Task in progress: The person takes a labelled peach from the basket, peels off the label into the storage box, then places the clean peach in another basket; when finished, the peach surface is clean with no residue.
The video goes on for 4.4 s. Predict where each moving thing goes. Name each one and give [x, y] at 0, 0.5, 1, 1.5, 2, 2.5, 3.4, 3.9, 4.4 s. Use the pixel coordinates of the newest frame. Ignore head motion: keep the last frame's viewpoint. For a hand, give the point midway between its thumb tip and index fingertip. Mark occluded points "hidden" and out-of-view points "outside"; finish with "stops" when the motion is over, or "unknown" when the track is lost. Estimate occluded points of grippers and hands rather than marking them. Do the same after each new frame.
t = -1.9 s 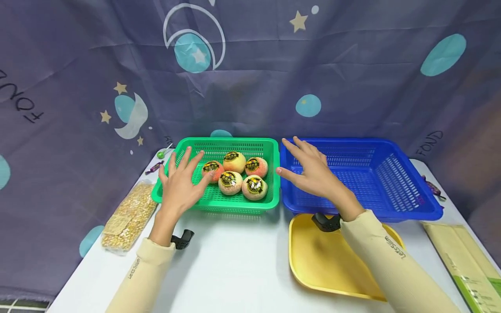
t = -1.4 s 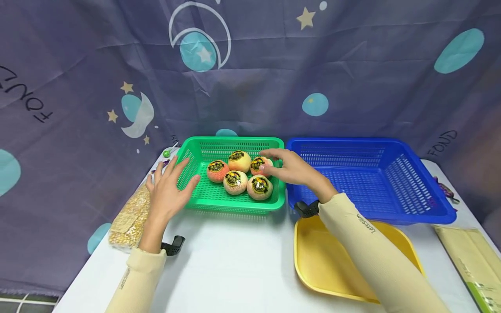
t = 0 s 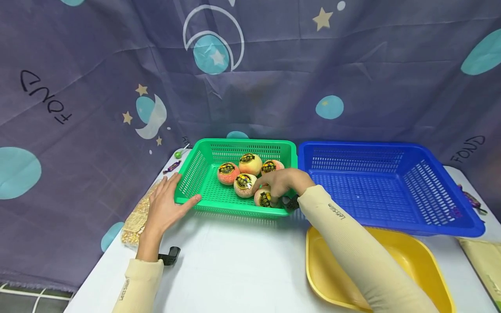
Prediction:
pale yellow-pink peach: [265, 199] [261, 199] [259, 199] [258, 197] [261, 185] [279, 196] [278, 251] [277, 248] [275, 245]
round black and yellow label: [265, 199] [258, 199] [257, 198] [255, 198] [258, 184] [279, 194] [276, 252] [275, 248] [274, 243]
left hand: [196, 184] [196, 185] [196, 185] [196, 184] [195, 183] [194, 185] [221, 193] [254, 242] [278, 244]
right hand: [270, 200] [265, 201] [262, 202] [263, 200] [265, 185] [284, 196] [282, 253] [282, 250] [285, 243]

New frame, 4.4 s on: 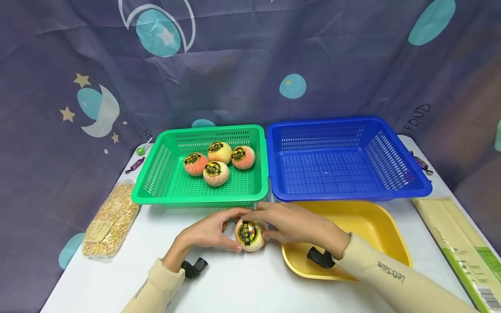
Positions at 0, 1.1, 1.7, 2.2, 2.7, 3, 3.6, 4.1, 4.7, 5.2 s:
round black and yellow label: [248, 233] [256, 237] [255, 240] [275, 226] [305, 238] [303, 236] [298, 230] stops
left hand: [254, 232] [263, 237] [261, 239] [262, 234] stops
right hand: [260, 230] [258, 234] [260, 234] [278, 221] [306, 234] [307, 233] [307, 229] [307, 228] [314, 225] [360, 181]

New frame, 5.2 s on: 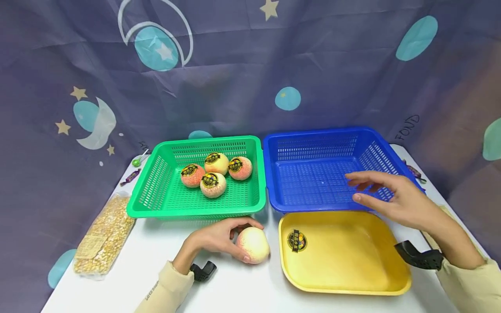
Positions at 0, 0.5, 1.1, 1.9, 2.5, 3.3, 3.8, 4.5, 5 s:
pale yellow-pink peach: [253, 245] [251, 247] [262, 216] [303, 141] [326, 148] [328, 167] [325, 164] stops
left hand: [262, 245] [261, 247] [272, 215] [314, 139] [339, 145] [340, 165] [340, 161] [323, 168] [233, 171]
right hand: [356, 190] [393, 173] [400, 177] [399, 175] [400, 179] unknown

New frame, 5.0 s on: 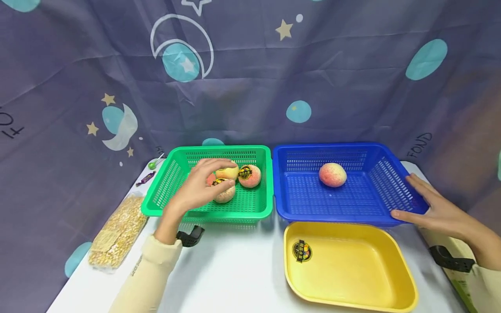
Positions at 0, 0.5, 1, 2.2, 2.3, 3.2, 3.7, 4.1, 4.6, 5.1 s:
pale pink-speckled peach: [224, 191] [224, 191] [224, 191] [224, 191] [224, 191] [222, 192] [222, 193] [225, 195] [222, 184] [235, 193]
round black and yellow label: [219, 183] [219, 183] [219, 183] [219, 183] [219, 183] [219, 188] [219, 189] [222, 191] [220, 178] [235, 186]
left hand: [243, 176] [176, 187] [169, 195] stops
right hand: [410, 192] [389, 173] [327, 162] [240, 170] [235, 172] [222, 190] [224, 194] [226, 195] [223, 185] [235, 193]

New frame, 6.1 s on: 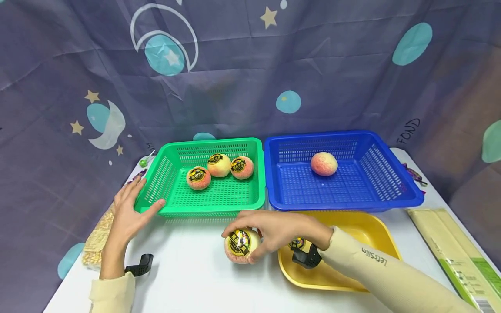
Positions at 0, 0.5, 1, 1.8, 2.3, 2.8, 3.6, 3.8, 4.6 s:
round black and yellow label: [240, 243] [240, 249] [241, 247] [246, 247] [249, 251] [261, 238] [317, 240] [319, 241] [321, 236]
left hand: [159, 190] [199, 228] [232, 240] [253, 251] [256, 253] [255, 250] stops
right hand: [244, 249] [245, 254] [247, 253] [248, 251] [251, 245] [263, 230] [320, 235] [324, 237] [328, 235]

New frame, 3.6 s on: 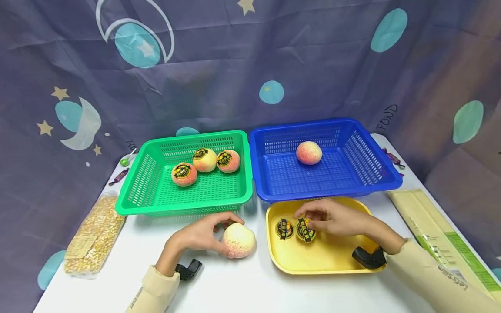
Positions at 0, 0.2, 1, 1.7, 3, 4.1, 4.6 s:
pale pink-speckled peach: [239, 241] [239, 240] [239, 241] [238, 241] [239, 237] [318, 185] [336, 150]
left hand: [245, 241] [245, 241] [245, 242] [245, 241] [246, 237] [325, 181] [343, 147]
right hand: [308, 224] [312, 225] [316, 223] [322, 221] [380, 165] stops

